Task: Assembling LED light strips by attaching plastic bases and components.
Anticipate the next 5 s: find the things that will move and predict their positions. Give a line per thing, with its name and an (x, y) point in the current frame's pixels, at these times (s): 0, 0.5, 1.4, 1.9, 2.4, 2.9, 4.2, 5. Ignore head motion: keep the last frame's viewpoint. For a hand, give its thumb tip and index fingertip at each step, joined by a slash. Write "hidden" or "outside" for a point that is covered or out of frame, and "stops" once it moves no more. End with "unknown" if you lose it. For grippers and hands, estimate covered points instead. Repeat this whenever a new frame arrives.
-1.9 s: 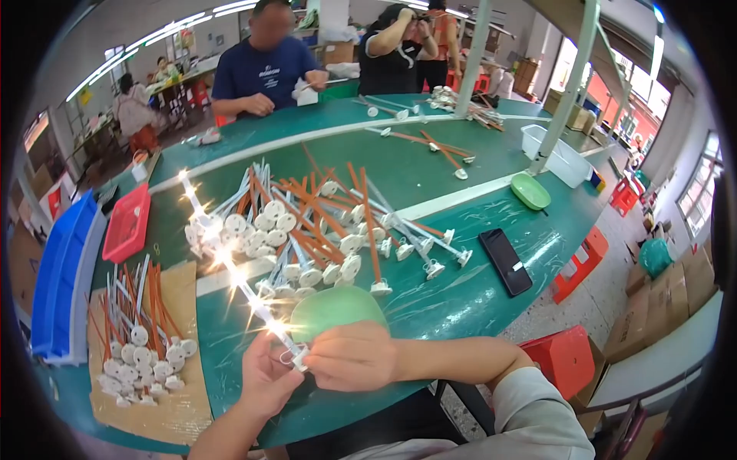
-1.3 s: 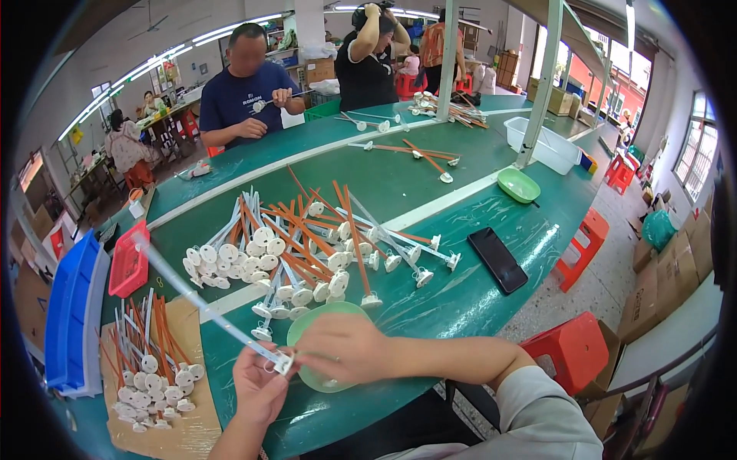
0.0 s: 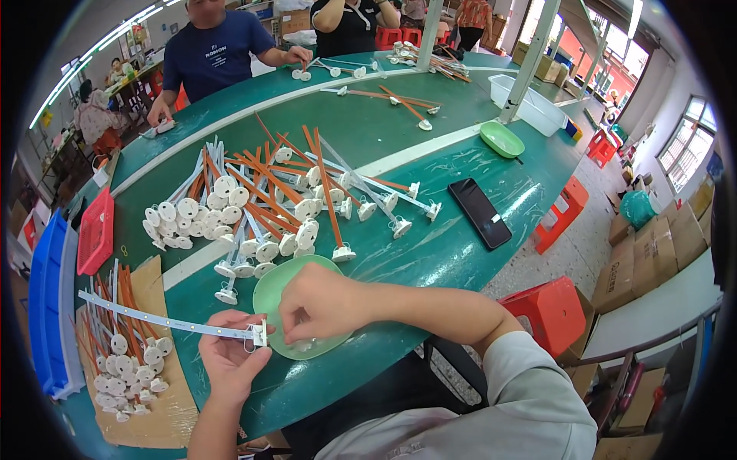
LED strip with round white base: (170, 323) (177, 330) (173, 323) (176, 320) (168, 323) (170, 337) (170, 355) (184, 362)
left hand: (272, 351)/(244, 311) (290, 367)/(267, 316) (291, 358)/(267, 304) (299, 360)/(284, 315) (288, 354)/(268, 310) (293, 364)/(278, 317) (281, 349)/(257, 307) (267, 358)/(238, 306)
right hand: (299, 340)/(299, 333) (285, 300)/(281, 297) (296, 304)/(285, 289) (290, 316)/(280, 311) (287, 297)/(281, 291) (284, 315)/(280, 309) (288, 301)/(284, 300) (283, 333)/(276, 331)

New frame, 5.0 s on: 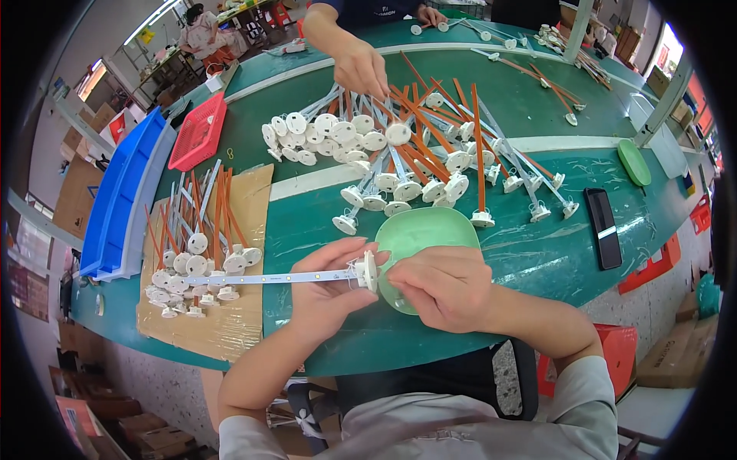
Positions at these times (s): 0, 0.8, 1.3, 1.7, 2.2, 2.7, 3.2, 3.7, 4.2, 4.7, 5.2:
LED strip with round white base: (276, 278) (275, 272) (273, 263) (265, 234) (126, 170) (127, 195) hidden hidden hidden hidden hidden
LED strip with round white base: (479, 155) (479, 155) (479, 155) (479, 155) (479, 155) (479, 155) (479, 155) (482, 155) (457, 66) (445, 74) (467, 95)
left hand: (376, 299)/(361, 236) (387, 305)/(380, 250) (383, 316)/(377, 255) (385, 304)/(344, 203) (190, 239)/(183, 211) (154, 247)/(140, 259) (172, 238)/(161, 235) (409, 227)/(412, 208) (462, 184)/(460, 154) (447, 193)/(452, 168) (464, 204)/(457, 164)
right hand: (405, 280)/(403, 276) (410, 286)/(400, 280) (407, 296)/(397, 289) (397, 298)/(397, 290) (405, 265)/(416, 263) (408, 252)/(417, 253) (471, 217)/(478, 212) (492, 228)/(493, 215) (483, 185)/(488, 177) (469, 192)/(479, 180) (477, 198)/(488, 193)

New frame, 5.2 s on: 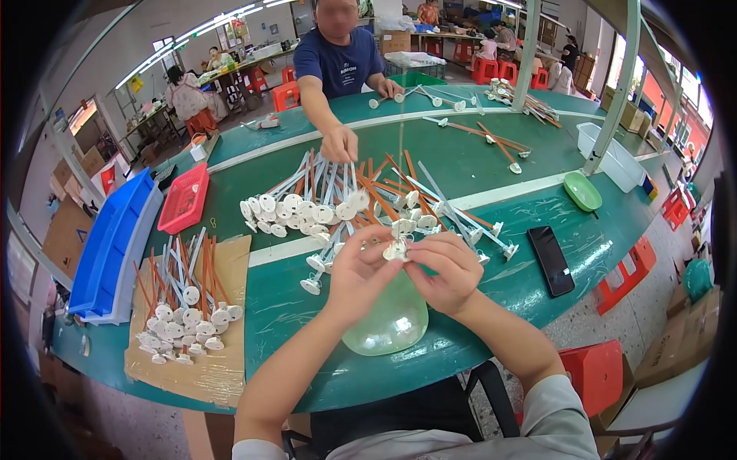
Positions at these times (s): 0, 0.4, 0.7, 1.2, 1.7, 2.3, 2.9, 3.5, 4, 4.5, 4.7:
LED strip with round white base: (402, 172) (387, 154) (373, 177) (324, 210) (258, 224) (273, 235) (274, 335) (315, 368) (290, 386) (297, 409) (292, 406)
left hand: (402, 262)/(395, 231) (387, 237)/(391, 223) (385, 247)/(388, 232) (364, 288)/(364, 259) (342, 309)/(335, 263) (335, 304)/(331, 263) (328, 358)/(315, 325) (355, 429)/(367, 378) (341, 434)/(339, 387) (376, 438)/(342, 405) (379, 434)/(343, 405)
right hand: (413, 257)/(417, 251) (410, 243)/(416, 236) (412, 250)/(414, 241) (394, 283)/(390, 277) (374, 296)/(365, 288) (387, 329)/(381, 324) (380, 351)/(378, 348) (387, 424)/(376, 418) (390, 421)/(387, 419) (389, 414)/(391, 410) (385, 417)/(387, 413)

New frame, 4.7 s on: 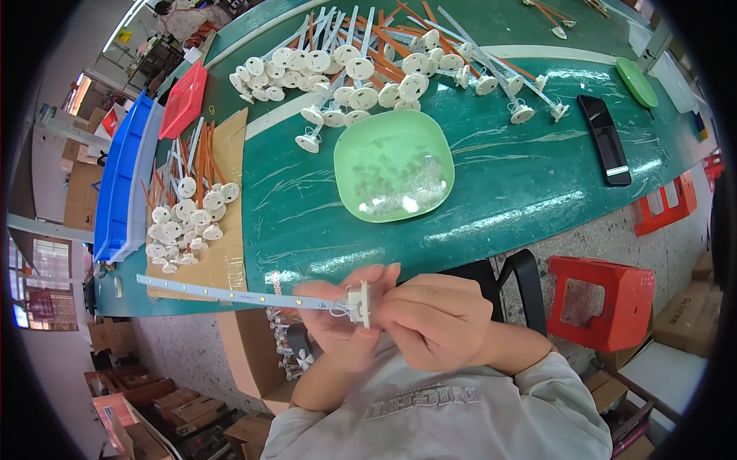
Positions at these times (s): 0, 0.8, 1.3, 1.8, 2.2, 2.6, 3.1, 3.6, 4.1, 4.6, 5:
LED strip with round white base: hidden hidden hidden hidden (403, 103) (373, 160) (306, 130) (302, 189) (301, 175) (264, 178) (269, 181)
left hand: (377, 337)/(335, 292) (384, 334)/(347, 297) (172, 217)/(161, 209) (184, 184)/(168, 182) (379, 216)/(374, 186) (367, 231)/(359, 199) (345, 286)/(345, 253) (369, 322)/(347, 280) (343, 317)/(334, 286) (338, 269)/(316, 213) (345, 274)/(323, 214)
right hand: (389, 312)/(387, 307) (393, 309)/(392, 308) (455, 232)/(455, 224) (434, 99)/(411, 80) (441, 189)/(438, 164) (396, 236)/(391, 222) (381, 287)/(369, 283) (379, 299)/(373, 295) (372, 301)/(361, 293) (408, 164)/(394, 150) (411, 163)/(397, 159)

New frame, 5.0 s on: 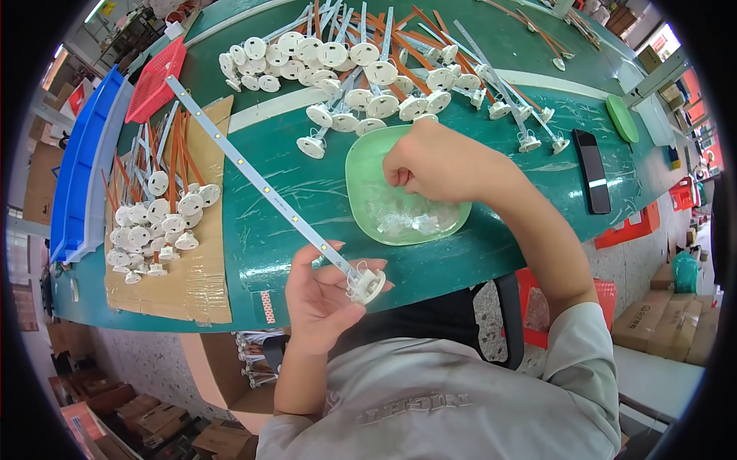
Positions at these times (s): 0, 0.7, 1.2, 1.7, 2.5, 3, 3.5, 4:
LED strip with round white base: (268, 191) (333, 165) (298, 145) (282, 157) (271, 326) (277, 327) (268, 306) (274, 326)
left hand: (362, 303)/(329, 233) (372, 305)/(362, 279) (377, 303)/(362, 281) (373, 304)/(354, 277) (377, 374)/(343, 305) (379, 364)/(348, 302) (374, 382)/(364, 321) (389, 369)/(362, 314)
right hand: (419, 181)/(404, 176) (415, 178)/(403, 168) (409, 184)/(411, 176) (440, 190)/(437, 178) (402, 336)/(407, 336) (404, 331)/(406, 329) (397, 354)/(397, 349) (411, 335)/(413, 336)

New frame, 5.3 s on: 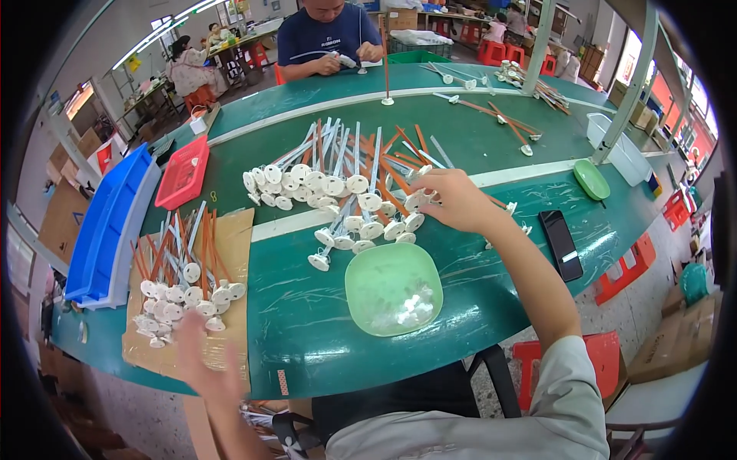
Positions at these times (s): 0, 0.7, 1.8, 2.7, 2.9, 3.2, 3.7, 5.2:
LED strip with round white base: (400, 179) (414, 249) (325, 301) (258, 291) (260, 283) (265, 288) (261, 288) (264, 399)
left hand: (228, 341)/(201, 317) (422, 375)/(410, 350) (359, 407)/(353, 389) (349, 379)/(325, 359) (356, 379)/(335, 361) (357, 378)/(335, 359) (346, 373)/(315, 336) (388, 429)/(371, 386)
right hand: (425, 201)/(420, 191) (426, 369)/(435, 365) (394, 395)/(385, 392) (400, 287)/(390, 277) (399, 281)/(394, 279) (403, 282)/(394, 276) (408, 289)/(403, 287) (387, 408)/(383, 406)

